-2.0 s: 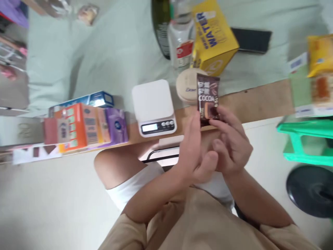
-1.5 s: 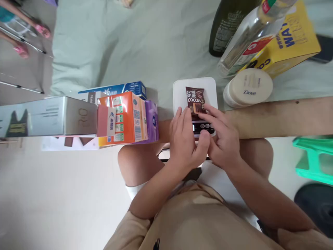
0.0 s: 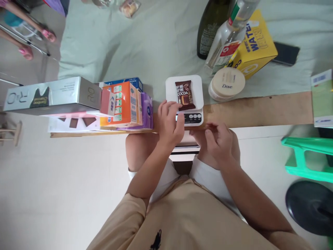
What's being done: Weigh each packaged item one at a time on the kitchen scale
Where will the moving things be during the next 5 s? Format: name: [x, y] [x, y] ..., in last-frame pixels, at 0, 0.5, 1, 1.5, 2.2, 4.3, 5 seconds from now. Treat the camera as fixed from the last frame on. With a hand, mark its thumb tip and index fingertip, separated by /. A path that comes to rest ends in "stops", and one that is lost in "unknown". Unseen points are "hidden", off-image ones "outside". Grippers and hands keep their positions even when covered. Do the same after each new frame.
brown cocoa snack packet: [185, 95] [179, 94] [172, 94] [155, 57] [125, 84] stops
clear-wrapped pastry snack: outside outside outside outside outside [265, 109] [183, 93]
left hand: [181, 115]/[183, 107] [186, 115]/[186, 102] [178, 118]/[180, 100] [167, 127]/[174, 133] [174, 130]/[176, 138] [258, 149]/[263, 118] [171, 115]/[171, 95]
right hand: [206, 129]/[204, 124] [183, 113]/[183, 99] [177, 104]/[178, 102] [165, 70]/[163, 53] [166, 84]/[166, 85] [259, 138]/[274, 115] [190, 114]/[190, 96]

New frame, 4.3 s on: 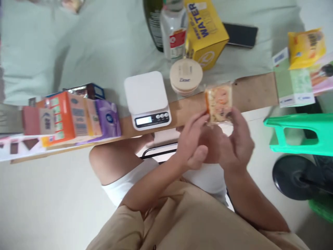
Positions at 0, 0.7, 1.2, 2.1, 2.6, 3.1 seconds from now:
clear-wrapped pastry snack: [219, 103] [141, 95] [141, 95] [141, 95] [141, 90] hidden
left hand: [206, 151]/[214, 115] [121, 125]/[123, 102] [112, 137]/[127, 128] [116, 147]/[133, 144] [84, 156]/[111, 154] [78, 161]/[106, 158]
right hand: [218, 134]/[229, 108] [151, 118]/[145, 99] [168, 123]/[164, 116] [147, 108]/[145, 101] [131, 100]/[130, 78] unknown

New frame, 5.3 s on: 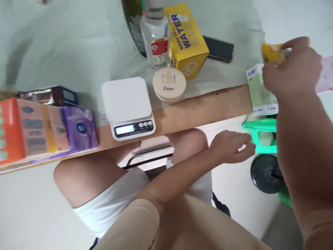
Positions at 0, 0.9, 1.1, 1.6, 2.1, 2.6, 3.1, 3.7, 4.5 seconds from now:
yellow soap packet: hidden [111, 97] [116, 97] [115, 106] [115, 106] [114, 105] [115, 103] [120, 103] [82, 89]
left hand: [255, 145]/[246, 147] [111, 104]/[112, 88] [114, 104]/[118, 94] [92, 136]/[94, 106] [92, 135]/[104, 105] [100, 131]/[110, 108] [101, 127]/[117, 112] [87, 142]/[103, 129] [59, 163]/[89, 160]

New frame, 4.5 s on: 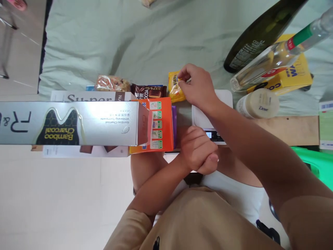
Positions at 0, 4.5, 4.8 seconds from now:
left hand: [217, 155]/[212, 155] [247, 175]/[229, 132] [228, 171]/[217, 134]

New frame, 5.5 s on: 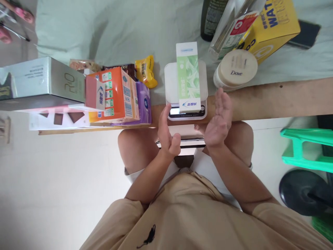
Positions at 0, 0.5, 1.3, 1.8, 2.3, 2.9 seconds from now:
green and white toothpaste box: [188, 76] [188, 76] [186, 75] [173, 56] [98, 53] [109, 59]
left hand: [177, 137]/[167, 109] [177, 136]/[169, 106] [183, 151]/[189, 137] [208, 174]/[205, 148] [209, 174]/[211, 148] [214, 172]/[214, 151]
right hand: [221, 123]/[226, 88] [219, 124]/[222, 89] [178, 91]/[189, 69] [173, 63]/[172, 33] [112, 57]/[97, 45] [95, 51]/[92, 49]

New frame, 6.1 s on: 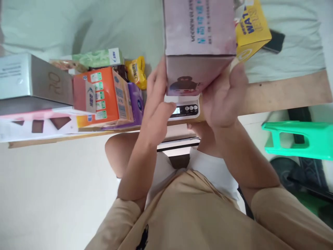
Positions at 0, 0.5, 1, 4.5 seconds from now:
pink glass-cup box: [199, 43] [188, 49] stops
left hand: [178, 109]/[173, 58] [177, 101]/[170, 68] unknown
right hand: [243, 63]/[211, 34] [220, 66]/[190, 50] [229, 111]/[236, 71] [226, 48]/[231, 29]

